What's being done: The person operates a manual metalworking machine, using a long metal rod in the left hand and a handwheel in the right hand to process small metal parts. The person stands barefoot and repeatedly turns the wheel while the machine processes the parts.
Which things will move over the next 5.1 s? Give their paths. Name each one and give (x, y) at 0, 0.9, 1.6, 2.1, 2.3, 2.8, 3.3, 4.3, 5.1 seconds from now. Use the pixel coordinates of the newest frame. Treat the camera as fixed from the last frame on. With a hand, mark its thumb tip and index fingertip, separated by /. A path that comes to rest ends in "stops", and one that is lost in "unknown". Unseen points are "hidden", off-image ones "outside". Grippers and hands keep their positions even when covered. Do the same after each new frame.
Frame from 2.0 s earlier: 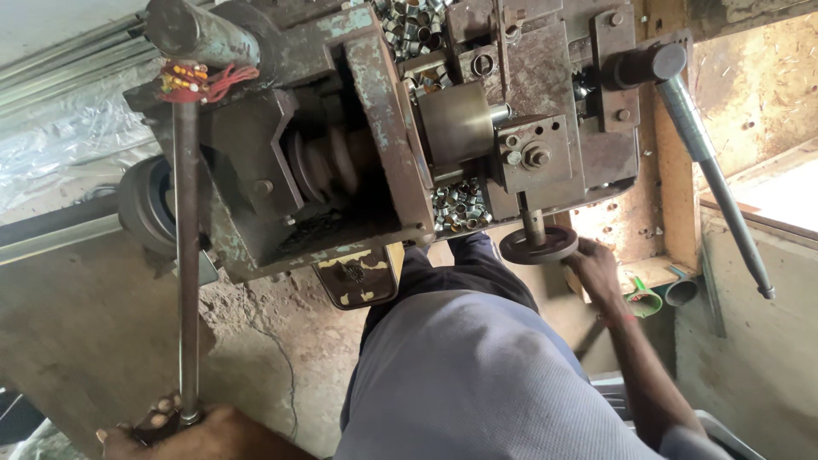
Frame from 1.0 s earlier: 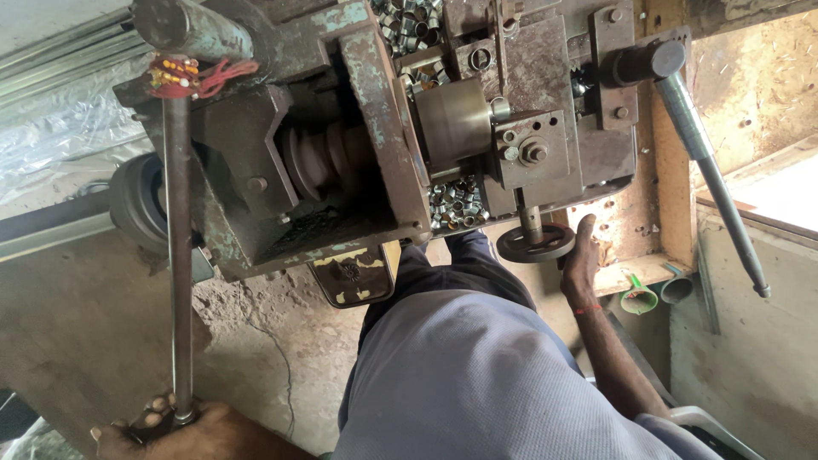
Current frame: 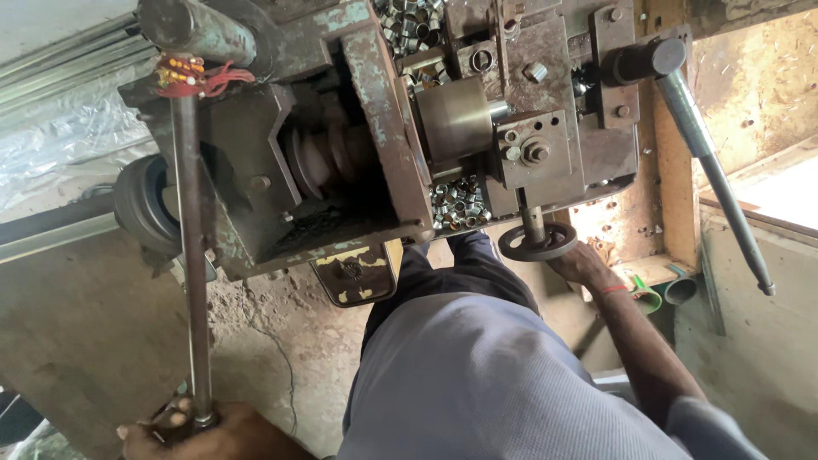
left hand: (162, 411)/(127, 429) (132, 428)/(103, 431) (137, 420)/(116, 422) (145, 444)/(112, 434) (154, 425)/(125, 432) (142, 423)/(111, 427) (141, 443)/(101, 436) (137, 441)/(103, 431) (144, 426)/(108, 435)
right hand: (532, 247)/(528, 240) (590, 227)/(550, 233) (516, 261)/(518, 263) (521, 272)/(515, 260) (532, 253)/(526, 238) (541, 253)/(535, 243) (595, 222)/(554, 233) (560, 262)/(546, 265) (550, 253)/(549, 241)

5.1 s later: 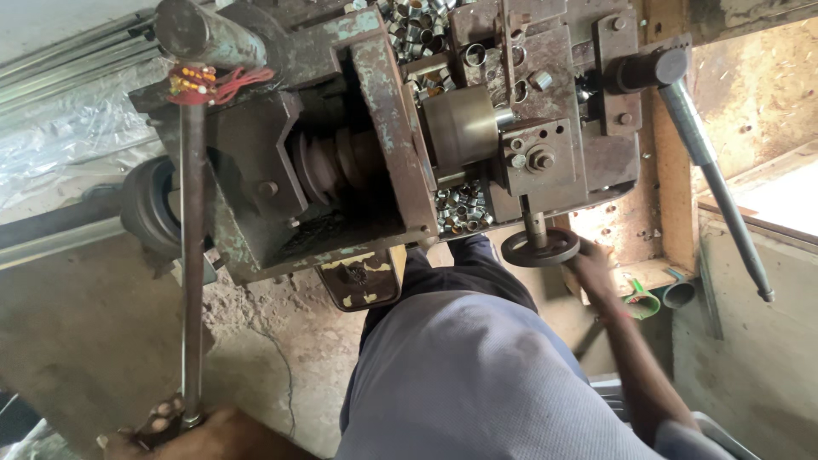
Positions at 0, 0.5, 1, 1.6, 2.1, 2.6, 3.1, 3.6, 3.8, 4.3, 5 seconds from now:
left hand: (146, 430)/(109, 439) (145, 430)/(109, 433) (142, 438)/(106, 436) (147, 446)/(109, 439) (156, 432)/(115, 440) (146, 440)/(110, 436) (139, 430)/(115, 424) (139, 420)/(122, 411) (146, 435)/(118, 434) (158, 419)/(118, 431) (146, 438)/(110, 433)
right hand: (550, 255)/(549, 243) (597, 226)/(554, 238) (596, 223)/(554, 237) (554, 265)/(542, 265) (523, 263)/(518, 253) (528, 262)/(520, 263) (599, 225)/(557, 240) (516, 262)/(514, 262) (536, 249)/(533, 241) (536, 252)/(528, 242) (536, 259)/(531, 261)

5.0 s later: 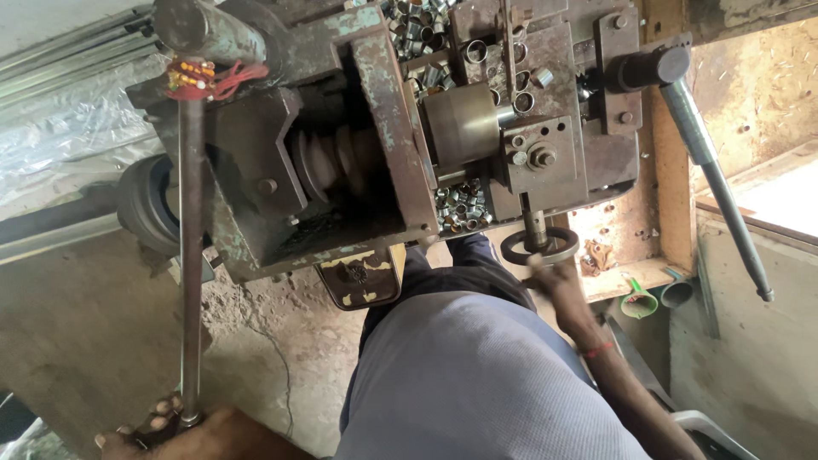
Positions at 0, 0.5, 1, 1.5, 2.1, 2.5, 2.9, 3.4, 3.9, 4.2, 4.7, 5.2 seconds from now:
left hand: (146, 437)/(109, 432) (153, 437)/(109, 440) (148, 449)/(107, 438) (151, 429)/(119, 434) (147, 442)/(111, 438) (139, 432)/(121, 423) (143, 444)/(113, 437) (144, 428)/(116, 431) (150, 421)/(126, 433) (146, 414)/(132, 414) (141, 438)/(115, 434) (143, 440)/(113, 431)
right hand: (536, 257)/(531, 259) (601, 225)/(556, 238) (513, 260)/(511, 264) (511, 267)/(505, 260) (552, 250)/(545, 243) (578, 235)/(547, 242) (596, 223)/(561, 248) (514, 258)/(513, 259) (515, 258)/(513, 253) (522, 263)/(518, 266) (527, 258)/(522, 269) (597, 224)/(554, 236)

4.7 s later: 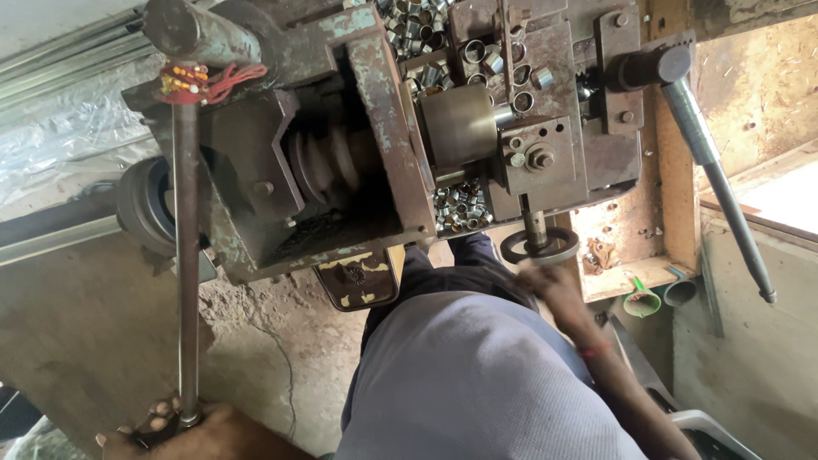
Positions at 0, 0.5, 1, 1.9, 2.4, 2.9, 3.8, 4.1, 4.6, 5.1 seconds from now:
left hand: (142, 437)/(116, 433) (144, 439)/(114, 430) (152, 440)/(117, 436) (153, 435)/(119, 440) (135, 426)/(108, 429) (140, 429)/(121, 427) (150, 445)/(118, 437) (162, 425)/(131, 435) (162, 450)/(116, 435) (147, 430)/(122, 436)
right hand: (531, 257)/(526, 268) (602, 222)/(558, 234) (527, 257)/(525, 270) (521, 263)/(515, 259) (526, 256)/(520, 266) (603, 220)/(560, 236) (558, 262)/(549, 263) (525, 251)/(515, 248) (554, 254)/(547, 243) (595, 227)/(556, 233)

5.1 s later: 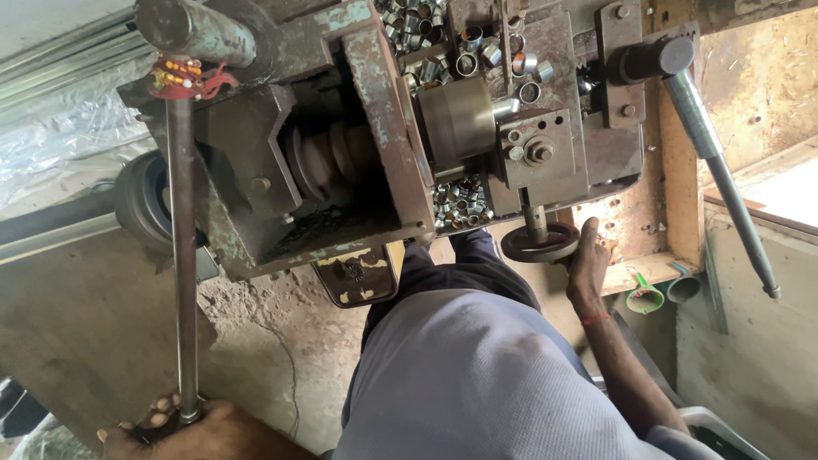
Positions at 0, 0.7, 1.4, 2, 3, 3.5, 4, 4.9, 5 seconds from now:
left hand: (141, 427)/(115, 433) (145, 422)/(115, 427) (154, 427)/(119, 437) (138, 446)/(104, 436) (144, 436)/(113, 430) (149, 425)/(123, 424) (145, 429)/(114, 428) (149, 439)/(111, 436) (146, 439)/(112, 433)
right hand: (596, 223)/(557, 229) (512, 250)/(513, 258) (535, 242)/(529, 238) (511, 258)/(513, 252) (548, 245)/(541, 252) (532, 269)/(522, 278) (517, 259)/(512, 256) (606, 215)/(563, 234) (607, 215)/(561, 230)

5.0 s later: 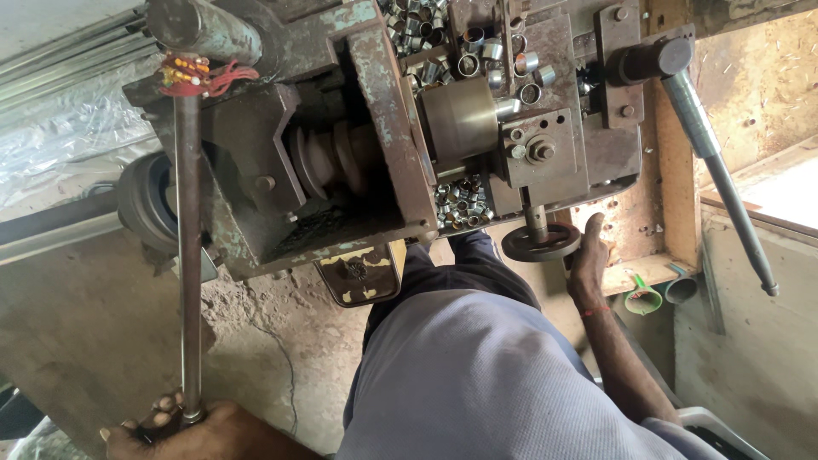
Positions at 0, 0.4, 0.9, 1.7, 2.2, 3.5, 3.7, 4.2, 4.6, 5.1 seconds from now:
long metal lever rod: (189, 253) (192, 252) (193, 252) (206, 250) (208, 251) (210, 252) (204, 257) (219, 249) (205, 256) (198, 256)
black handwheel: (541, 241) (542, 240) (542, 242) (546, 240) (546, 241) (547, 242) (547, 245) (558, 241) (548, 238) (544, 237)
left hand: (148, 440)/(114, 434) (152, 443)/(117, 432) (147, 417)/(115, 430) (136, 438)/(131, 421) (135, 434)/(134, 421) (188, 406)/(142, 429) (159, 400)/(123, 426) (129, 430)/(158, 418) (120, 435)/(152, 427) (118, 439)/(152, 429)
right hand: (603, 216)/(558, 232) (545, 243)/(533, 251) (527, 275)/(519, 276) (527, 251)/(526, 243) (604, 215)/(560, 226) (542, 249)/(534, 241) (518, 262)/(520, 257) (553, 253)/(547, 262) (606, 212)/(559, 225) (586, 224)/(553, 234)

